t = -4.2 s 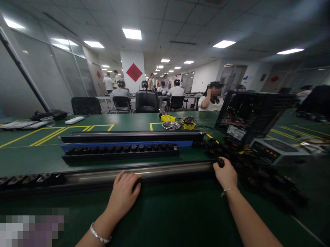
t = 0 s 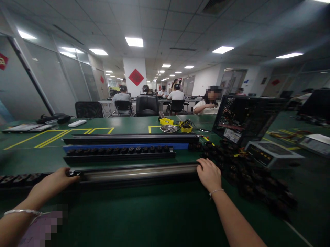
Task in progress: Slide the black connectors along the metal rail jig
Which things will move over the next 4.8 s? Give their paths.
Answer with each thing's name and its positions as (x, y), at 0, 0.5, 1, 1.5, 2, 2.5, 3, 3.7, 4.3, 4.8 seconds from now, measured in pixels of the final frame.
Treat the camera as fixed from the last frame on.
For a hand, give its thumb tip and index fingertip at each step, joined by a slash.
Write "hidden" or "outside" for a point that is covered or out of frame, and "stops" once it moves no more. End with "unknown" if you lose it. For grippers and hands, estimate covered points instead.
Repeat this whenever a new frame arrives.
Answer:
black socket connector: (74, 174) (82, 172) (89, 172) (89, 174) (89, 176) (95, 175) (101, 174) (109, 174) (115, 173) (117, 173)
left hand: (79, 174)/(71, 173) (88, 173)/(80, 169) (94, 173)/(85, 170) unknown
right hand: (201, 165)/(197, 161) (200, 166)/(197, 161) (200, 166)/(197, 161) (201, 166)/(197, 161) (200, 166)/(197, 161) (201, 166)/(197, 161) (201, 166)/(197, 161) (200, 165)/(197, 161) (199, 164)/(197, 161) (193, 165)/(192, 161)

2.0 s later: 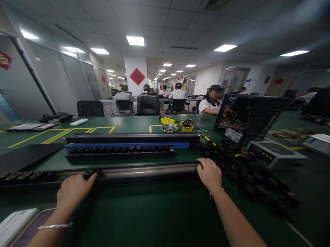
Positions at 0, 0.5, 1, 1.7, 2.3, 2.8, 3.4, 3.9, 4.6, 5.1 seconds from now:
black socket connector: (90, 174) (96, 173) (102, 172) (110, 172) (116, 172) (118, 172) (123, 171) (127, 171) (132, 170) (136, 169)
right hand: (201, 165)/(197, 160) (201, 165)/(197, 160) (201, 165)/(197, 160) (200, 164)/(198, 160) (199, 163)/(197, 160) (193, 164)/(193, 160) (190, 168)/(189, 161) (189, 168)/(189, 161) (190, 168)/(189, 161) (186, 169)/(185, 162)

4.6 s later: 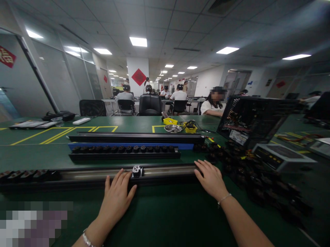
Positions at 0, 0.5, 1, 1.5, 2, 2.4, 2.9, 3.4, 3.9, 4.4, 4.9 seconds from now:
black socket connector: (137, 171) (141, 170) (145, 170) (145, 170) (145, 170) (146, 168) (146, 168) (151, 168) (153, 168) (157, 169) (160, 168)
left hand: (134, 185)/(132, 173) (136, 186)/(135, 172) (139, 187)/(139, 171) (143, 187)/(140, 171) (143, 188)/(141, 171) (145, 185)/(142, 169) (144, 184)/(142, 169) (145, 184)/(146, 168) (150, 183)/(148, 168) (151, 184)/(153, 168) (152, 184)/(155, 168)
right hand: (196, 170)/(195, 163) (192, 171)/(191, 163) (191, 171)/(190, 163) (191, 171)/(190, 164) (187, 174)/(188, 172) (187, 173)/(189, 173) (187, 172)/(189, 174) (187, 172)/(189, 174) (187, 173)/(189, 174) (184, 177)/(180, 167) (172, 181)/(165, 170)

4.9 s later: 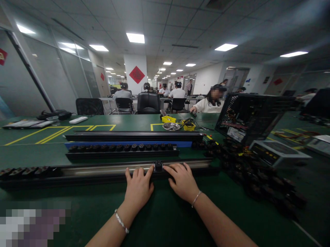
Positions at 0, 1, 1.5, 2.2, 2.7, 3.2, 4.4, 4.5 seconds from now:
black socket connector: (158, 166) (161, 166) (164, 165) (168, 165) (173, 165) (176, 164) (185, 163) (188, 163)
right hand: (171, 178)/(163, 167) (171, 178)/(164, 169) (173, 177)/(166, 170) (179, 176)/(171, 169) (184, 175)/(177, 169) (174, 166)/(177, 159) (184, 164)/(184, 161) (186, 164)/(186, 160)

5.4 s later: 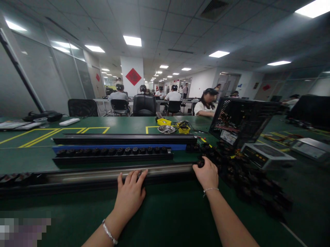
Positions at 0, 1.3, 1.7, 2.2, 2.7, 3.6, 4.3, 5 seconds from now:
black socket connector: (201, 163) (209, 163) (215, 162) (220, 160) hidden hidden hidden hidden
right hand: (198, 165)/(203, 157) (207, 164)/(209, 159) (212, 163)/(215, 159) (219, 162)/(219, 157) (212, 156)/(218, 149) (193, 164)/(189, 161) (189, 165)/(186, 160) (187, 165)/(186, 162)

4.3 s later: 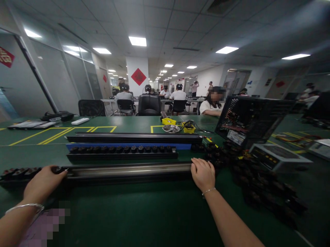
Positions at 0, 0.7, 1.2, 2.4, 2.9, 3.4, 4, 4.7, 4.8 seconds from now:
black socket connector: (60, 170) hidden hidden (81, 169) (85, 169) (88, 168) (92, 169) (98, 168) (99, 168)

